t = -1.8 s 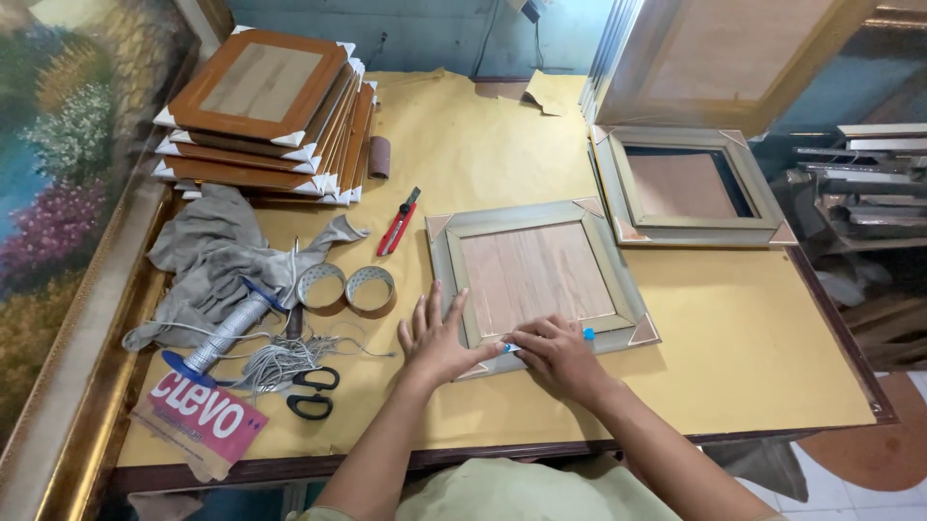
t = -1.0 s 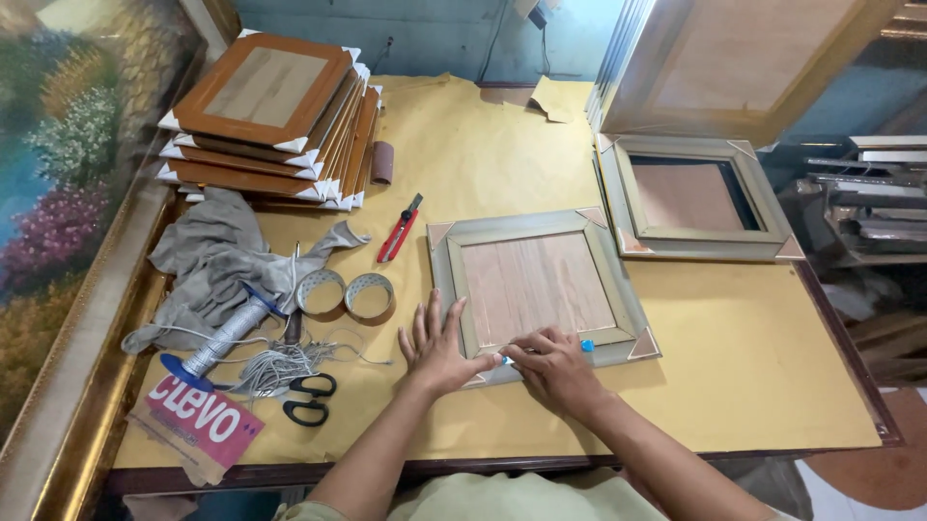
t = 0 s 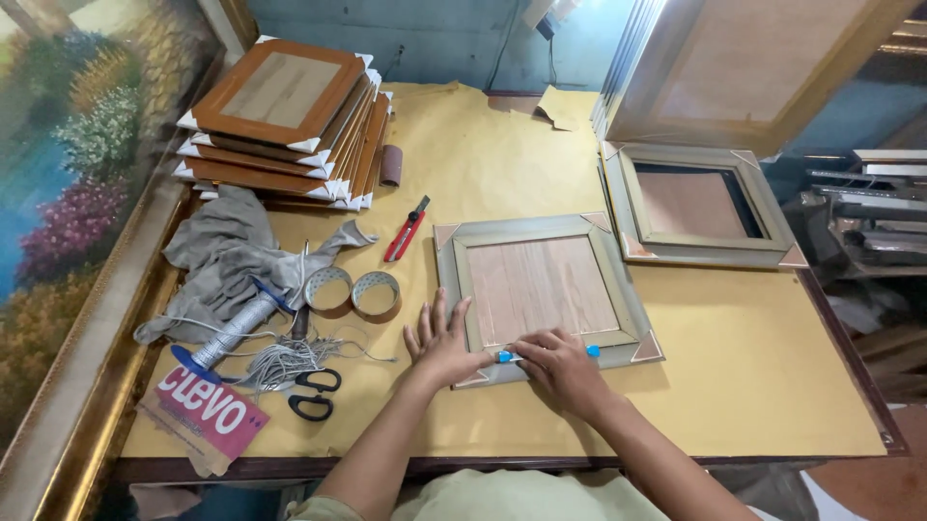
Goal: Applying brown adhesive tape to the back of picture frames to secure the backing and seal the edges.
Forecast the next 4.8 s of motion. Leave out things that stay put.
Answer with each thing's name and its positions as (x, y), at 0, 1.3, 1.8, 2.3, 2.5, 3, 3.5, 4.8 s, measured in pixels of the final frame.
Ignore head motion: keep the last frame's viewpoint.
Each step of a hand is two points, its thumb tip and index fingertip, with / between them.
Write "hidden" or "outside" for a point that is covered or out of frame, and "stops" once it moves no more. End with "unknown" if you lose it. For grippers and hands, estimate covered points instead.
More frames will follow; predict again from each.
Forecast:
grey-green picture frame with plywood backing: (545, 294) (545, 291) (547, 292) (553, 292) (552, 293) (552, 292) (550, 298) (600, 207)
blue and silver stapler: (547, 355) (553, 350) (570, 330) (573, 328) (575, 328) (574, 327) (671, 338) (753, 174)
left hand: (493, 361)/(469, 299) (505, 354)/(469, 300) (497, 362)/(493, 363) (502, 366)/(505, 366) (494, 361)/(499, 368) (507, 346)/(502, 344) (482, 294)/(448, 306) unknown
right hand: (520, 362)/(511, 351) (525, 362)/(510, 355) (562, 326)/(555, 314) (564, 329)/(555, 319) (566, 333)/(556, 321) (565, 330)/(557, 320) (656, 326)/(658, 322) (685, 172)/(697, 176)

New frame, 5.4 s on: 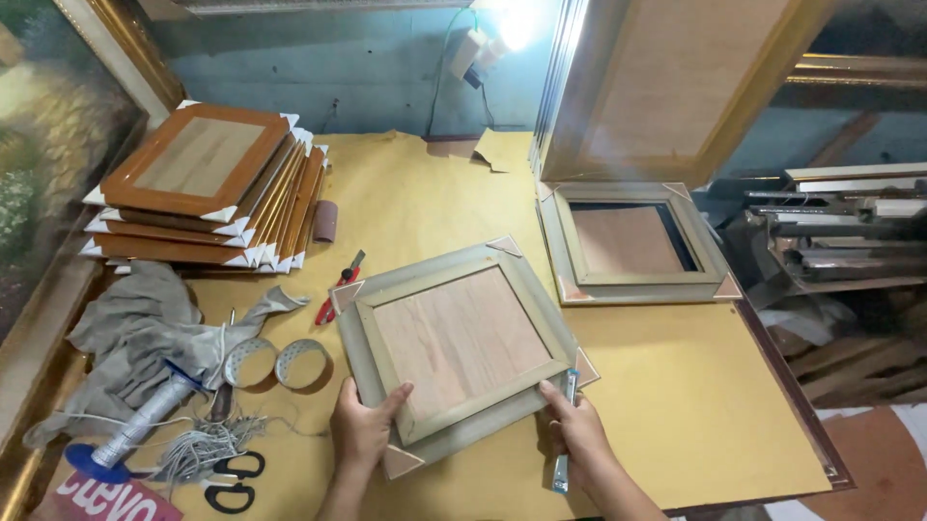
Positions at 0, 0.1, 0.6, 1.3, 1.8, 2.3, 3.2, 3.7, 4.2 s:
blue and silver stapler: (565, 430) (571, 437) (607, 385) (581, 379) (582, 382) (581, 378) (583, 373) (585, 372) (574, 369)
left hand: (408, 383)/(374, 397) (408, 381)/(367, 400) (406, 379)/(374, 352) (535, 442)/(520, 379) (536, 378)/(520, 379) (534, 383)/(520, 377) (532, 383)/(516, 377) (533, 377)/(517, 370) (332, 356)/(351, 381)
right hand: (540, 382)/(559, 400) (549, 388)/(554, 407) (598, 377)/(596, 389) (555, 388)/(542, 376) (556, 391)/(544, 378) (558, 390)/(542, 377) (554, 387)/(542, 378) (558, 385)/(545, 375) (562, 368)/(560, 353)

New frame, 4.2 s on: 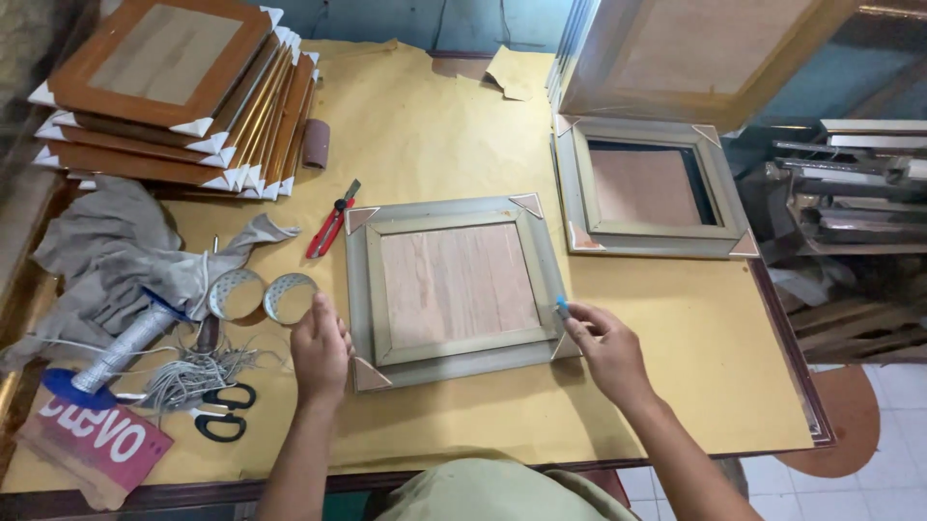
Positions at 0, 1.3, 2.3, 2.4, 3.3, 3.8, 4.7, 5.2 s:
grey-green picture frame with plywood backing: (458, 288) (438, 297) (450, 288) (451, 284) (443, 286) (440, 290) (443, 286) (451, 293)
blue and silver stapler: (579, 323) (522, 344) (517, 317) (494, 325) (432, 357) (438, 356) (442, 353) (451, 357)
left hand: (324, 296)/(344, 324) (463, 353)/(467, 357) (372, 346)/(344, 328) (373, 354)/(341, 324) (369, 351)/(370, 317) (379, 364)/(367, 318) (383, 358)/(371, 316) (387, 360)/(366, 316)
right hand: (567, 322)/(566, 305) (483, 345)/(497, 356) (511, 309)/(502, 316) (486, 327)/(477, 324) (405, 367)/(389, 357) (409, 366)/(395, 360) (417, 366)/(397, 357) (424, 362)/(405, 349)

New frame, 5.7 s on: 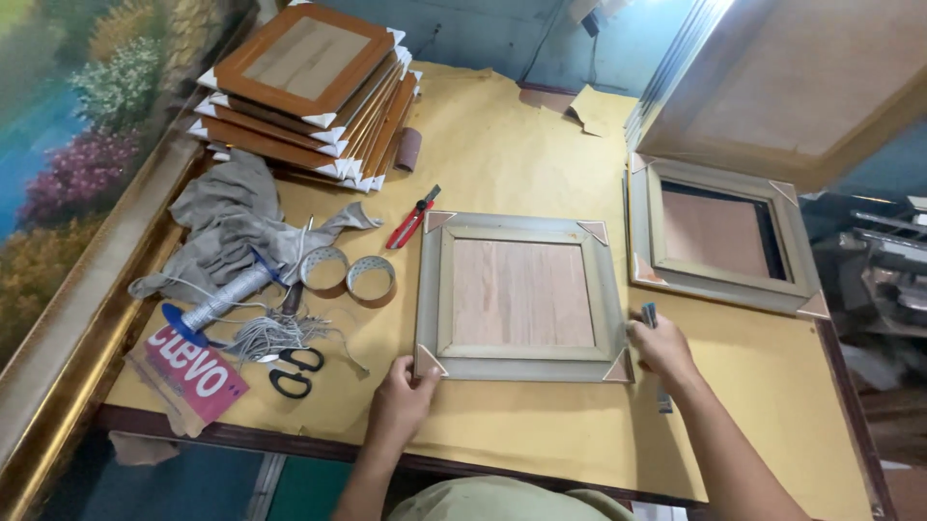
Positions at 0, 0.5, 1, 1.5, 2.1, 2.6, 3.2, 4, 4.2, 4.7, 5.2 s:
grey-green picture frame with plywood backing: (521, 295) (550, 291) (526, 301) (529, 276) stops
blue and silver stapler: (656, 356) (688, 377) (574, 444) (572, 358) (573, 349) (579, 347) (581, 344) (575, 341) (575, 352) stops
left hand: (434, 370)/(418, 362) (422, 328)/(407, 319) (473, 284)/(419, 249) (511, 368)/(516, 334) (525, 329)/(516, 332) (531, 335)/(523, 333) (531, 341)/(519, 338) (520, 331)/(510, 322) (518, 342)/(511, 324) (531, 343)/(513, 324) (529, 341)/(512, 324)
right hand: (634, 326)/(628, 323) (651, 330)/(657, 334) (542, 389)/(538, 405) (558, 352)/(555, 348) (542, 342)/(536, 329) (545, 348)/(536, 333) (548, 352)/(539, 341) (558, 337)/(548, 325) (546, 352)/(536, 340) stops

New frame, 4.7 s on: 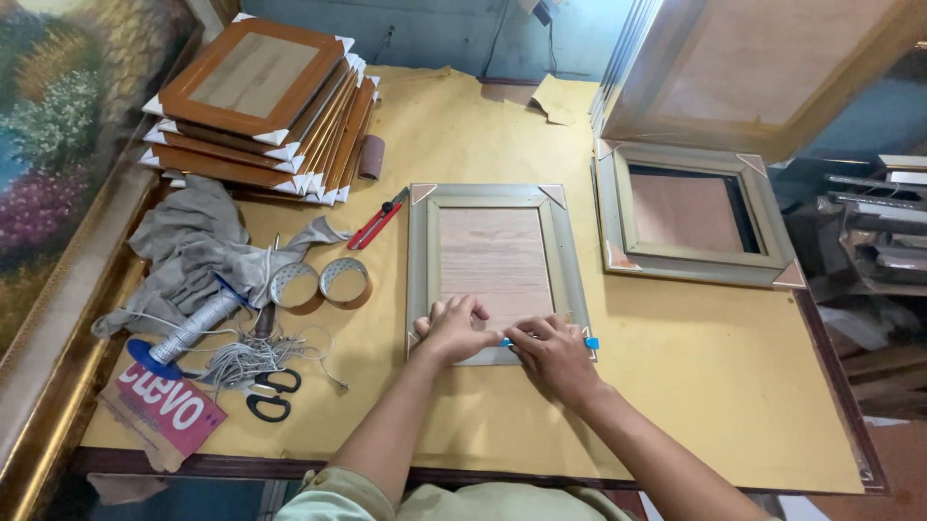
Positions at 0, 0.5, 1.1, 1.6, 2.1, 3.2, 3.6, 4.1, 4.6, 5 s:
grey-green picture frame with plywood backing: (495, 271) (496, 267) (494, 264) (494, 270) (494, 270) (494, 272) (495, 271) (497, 275) (492, 269) (486, 253)
blue and silver stapler: (549, 343) (549, 341) (550, 328) (550, 332) (550, 336) (547, 343) (550, 344) (555, 341) (603, 326) (586, 348)
left hand: (501, 340)/(484, 322) (500, 338)/(483, 321) (491, 323)/(486, 320) (493, 333)/(490, 347) (492, 301)/(479, 313) (499, 341)/(483, 296) (501, 342)/(484, 299) (490, 328)/(476, 295) (470, 362)/(482, 363) (433, 326)/(441, 330)
right hand: (514, 348)/(506, 336) (515, 348)/(506, 336) (524, 322)/(517, 309) (537, 327)/(532, 317) (533, 334)/(526, 320) (512, 351)/(505, 338) (514, 353)/(507, 341) (523, 337)/(516, 326) (572, 317)/(580, 317) (557, 326)/(562, 316)

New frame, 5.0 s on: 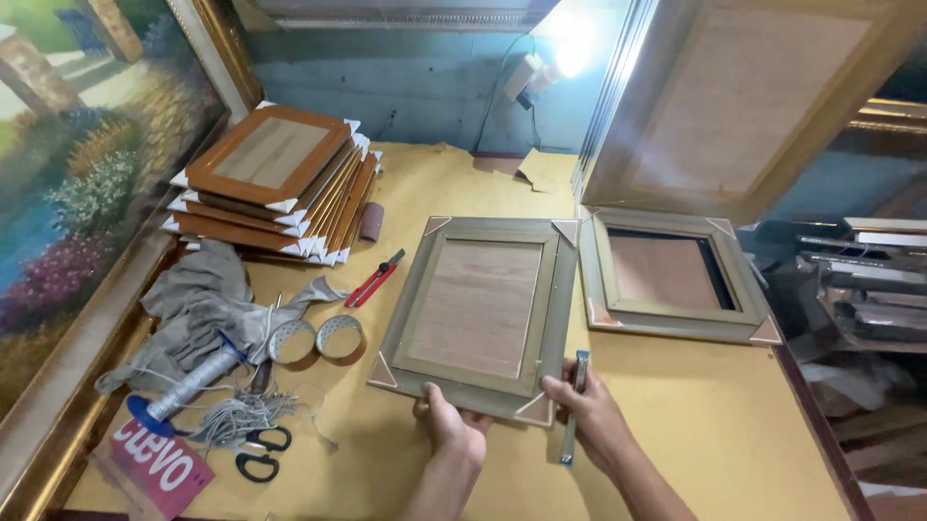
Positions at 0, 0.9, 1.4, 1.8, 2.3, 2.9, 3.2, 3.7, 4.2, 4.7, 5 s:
grey-green picture frame with plywood backing: (478, 313) (498, 373) (496, 347) (486, 341) (481, 330) stops
blue and silver stapler: (574, 405) (642, 442) (559, 474) (575, 413) (539, 397) stops
left hand: (427, 383)/(435, 387) (451, 282)/(435, 292) (501, 338)/(488, 310) (474, 441)/(466, 395) (474, 394)/(473, 389) (492, 396)/(486, 395) stops
right hand: (545, 382)/(550, 373) (604, 413)/(626, 416) (539, 429)/(546, 437) (568, 402)/(571, 415) (508, 400)/(505, 391) (507, 403)/(500, 390) (508, 402)/(503, 395) stops

